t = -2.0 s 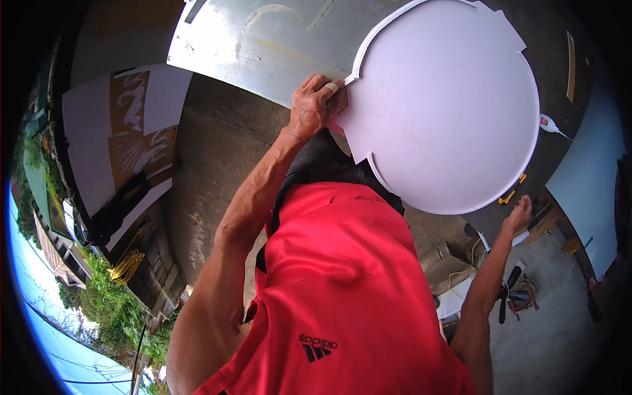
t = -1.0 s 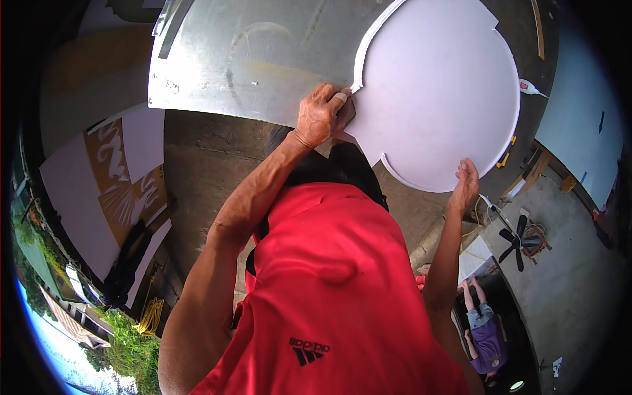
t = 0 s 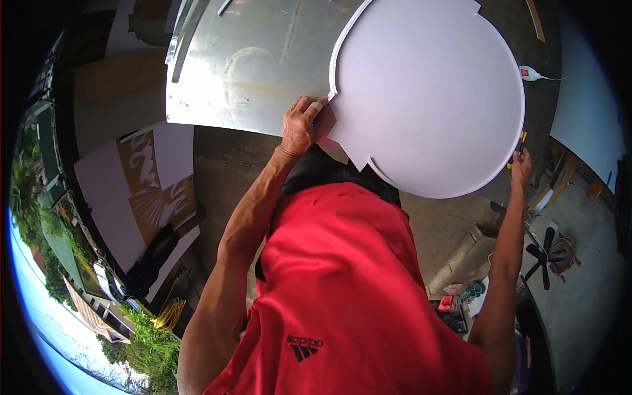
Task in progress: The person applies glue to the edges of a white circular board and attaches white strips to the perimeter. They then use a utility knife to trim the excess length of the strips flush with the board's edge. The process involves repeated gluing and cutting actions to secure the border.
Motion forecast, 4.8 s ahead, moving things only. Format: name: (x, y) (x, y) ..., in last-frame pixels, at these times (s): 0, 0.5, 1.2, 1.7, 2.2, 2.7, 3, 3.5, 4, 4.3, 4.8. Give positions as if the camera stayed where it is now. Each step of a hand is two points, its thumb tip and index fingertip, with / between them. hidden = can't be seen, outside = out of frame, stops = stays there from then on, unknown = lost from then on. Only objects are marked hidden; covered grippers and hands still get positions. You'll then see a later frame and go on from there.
yellow and black utility knife: (518, 148) (508, 186) (333, 171) (337, 160) (338, 149) (336, 146) (336, 146) (335, 127) stops
short white strip: (327, 99) (335, 98) (338, 99) stops
left hand: (323, 109)/(325, 99) (325, 111)/(330, 99) (334, 108)/(331, 104) (337, 107)/(332, 104) (337, 107)/(332, 103) (335, 106)/(331, 103) (340, 105)/(335, 98) (342, 105)/(333, 98) (345, 110)/(334, 100) (340, 110)/(338, 100) (334, 108)/(336, 102)
right hand: (515, 149)/(523, 147) (498, 186)/(505, 189) (325, 172)/(329, 171) (329, 161)/(333, 160) (330, 150)/(333, 151) (329, 147)/(331, 149) (326, 141)/(333, 147) (322, 117)/(334, 125) stops

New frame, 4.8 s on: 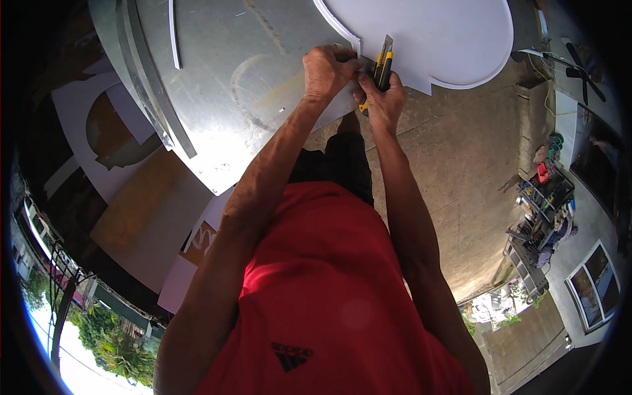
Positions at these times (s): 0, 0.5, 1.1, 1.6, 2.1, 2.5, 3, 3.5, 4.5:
yellow and black utility knife: (382, 70) (381, 70) (384, 70) (384, 69) (371, 72) (366, 73) (367, 73) (361, 71) (362, 70)
short white strip: (357, 50) (358, 50) (356, 49) (359, 49) (309, 21) stops
left hand: (359, 62)/(353, 57) (361, 59)/(350, 54) (361, 58)/(350, 56) (364, 58)/(355, 53) (317, 31)/(309, 28) (321, 28)/(323, 23) (331, 31)/(324, 26) (350, 36)/(323, 27) (355, 40)/(325, 27)

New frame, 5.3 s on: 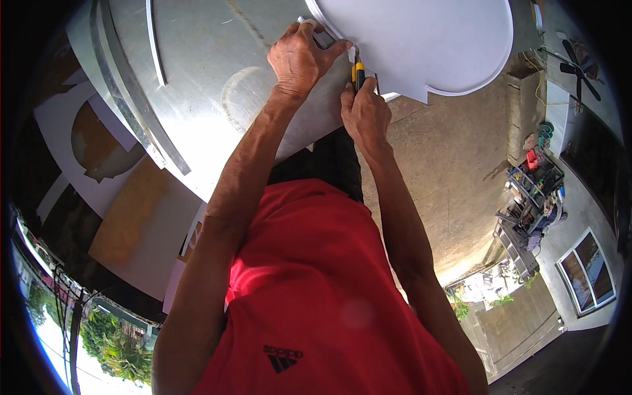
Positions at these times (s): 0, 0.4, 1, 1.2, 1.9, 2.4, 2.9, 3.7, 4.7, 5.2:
white circular board with raised rim: (411, 25) (411, 25) (404, 10) (404, 7) outside (389, 6) stops
yellow and black utility knife: (358, 78) (358, 79) (424, 111) (423, 109) (471, 91) (374, 93) stops
short white strip: (303, 22) (302, 20) (330, 5) (334, 11) (353, 42) (367, 38) stops
left hand: (351, 47)/(316, 32) (349, 45)/(318, 31) (320, 22)/(328, 14) (322, 31)/(328, 20) (354, 67)/(354, 57) (376, 68)/(366, 56) stops
right hand: (346, 87)/(363, 91) (342, 85)/(358, 89) (423, 97)/(423, 100) (420, 93)/(426, 97) (465, 76)/(463, 83) (363, 95)/(373, 105) (355, 94)/(366, 105) (357, 93)/(367, 103) (360, 95)/(370, 103) (360, 98)/(371, 107)

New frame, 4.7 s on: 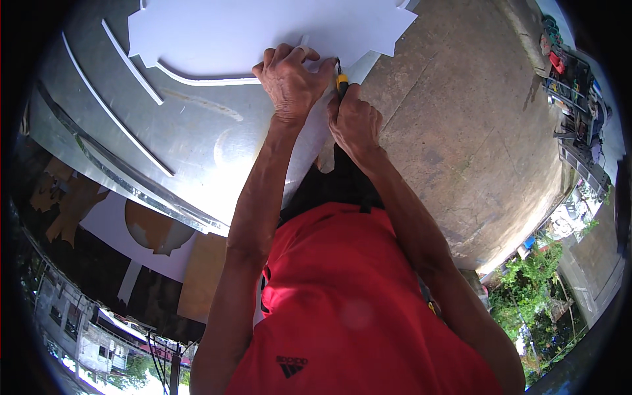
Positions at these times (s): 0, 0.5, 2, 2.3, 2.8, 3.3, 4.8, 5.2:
yellow and black utility knife: (343, 87) (345, 88) (346, 85) (376, 70) (351, 50) (345, 51) (354, 76) (359, 76)
short white strip: (303, 42) (304, 43) (303, 41) (304, 39) (302, 40) (302, 41) (248, 65) (238, 19)
left hand: (329, 63)/(315, 60) (330, 64)/(316, 61) (333, 62)/(315, 56) (334, 61)/(318, 52) (329, 60)/(314, 53) (330, 60)/(315, 53) (248, 35)/(242, 38) (264, 33)/(249, 15)
right hand: (334, 96)/(349, 98) (337, 99)/(351, 101) (339, 98)/(356, 97) (355, 83)/(369, 84) (335, 60)/(351, 55) (334, 58)/(352, 53) (347, 84)/(351, 80) (353, 75)/(363, 88)

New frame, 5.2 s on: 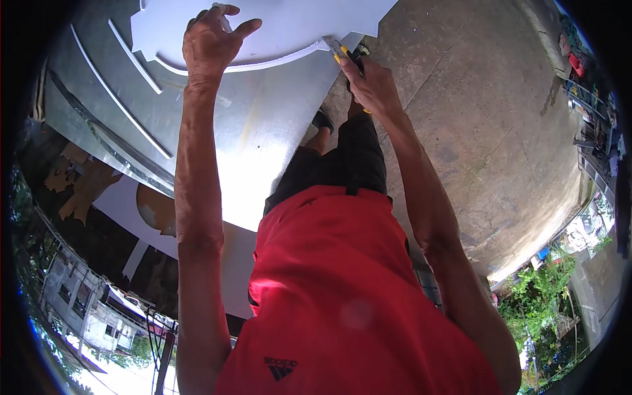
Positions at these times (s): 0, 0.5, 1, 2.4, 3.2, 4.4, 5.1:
yellow and black utility knife: (349, 61) (342, 61) (342, 59) (337, 63) (331, 67) (353, 42) (316, 81)
short white strip: (221, 14) hidden hidden hidden hidden hidden (234, 133)
left hand: (247, 24)/(233, 9) (284, 26)/outside (291, 27)/outside (288, 25)/outside (287, 25)/outside (286, 12)/outside (231, 131)/(237, 126)
right hand: (340, 60)/(355, 74) (334, 63)/(350, 71) (332, 63)/(349, 66) (328, 69)/(345, 72) (322, 71)/(339, 76) (328, 52)/(348, 48) (296, 96)/(304, 85)

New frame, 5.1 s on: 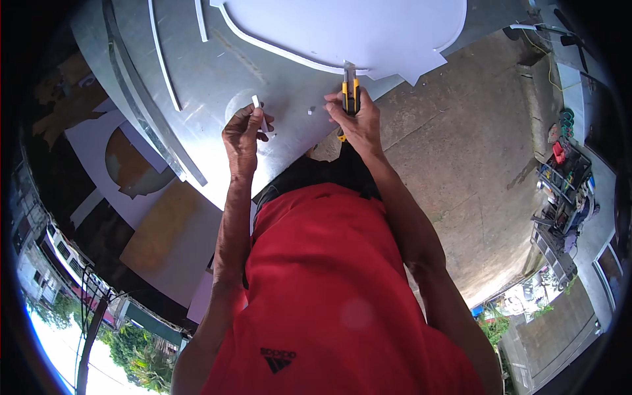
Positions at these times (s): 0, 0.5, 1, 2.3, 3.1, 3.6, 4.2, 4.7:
yellow and black utility knife: (351, 99) (397, 64) (407, 43) (378, 48) (377, 47) (383, 46) (372, 40) (371, 40)
short white strip: (260, 112) (324, 102) (369, 86) (373, 77) (374, 77) (381, 83) (402, 79) (404, 79)
left hand: (259, 108)/(264, 106) (326, 111)/(318, 104) (381, 95)/(373, 96) (383, 79)/(375, 80) (383, 77)/(379, 79) (389, 90)/(382, 92) (401, 89)/(395, 90) (403, 91)/(397, 91)
right hand: (329, 104)/(339, 97) (386, 59)/(387, 64) (397, 54)/(405, 51) (371, 68)/(367, 59) (368, 68)/(364, 57) (378, 58)/(377, 47) (377, 46)/(369, 39) (377, 45)/(370, 39)

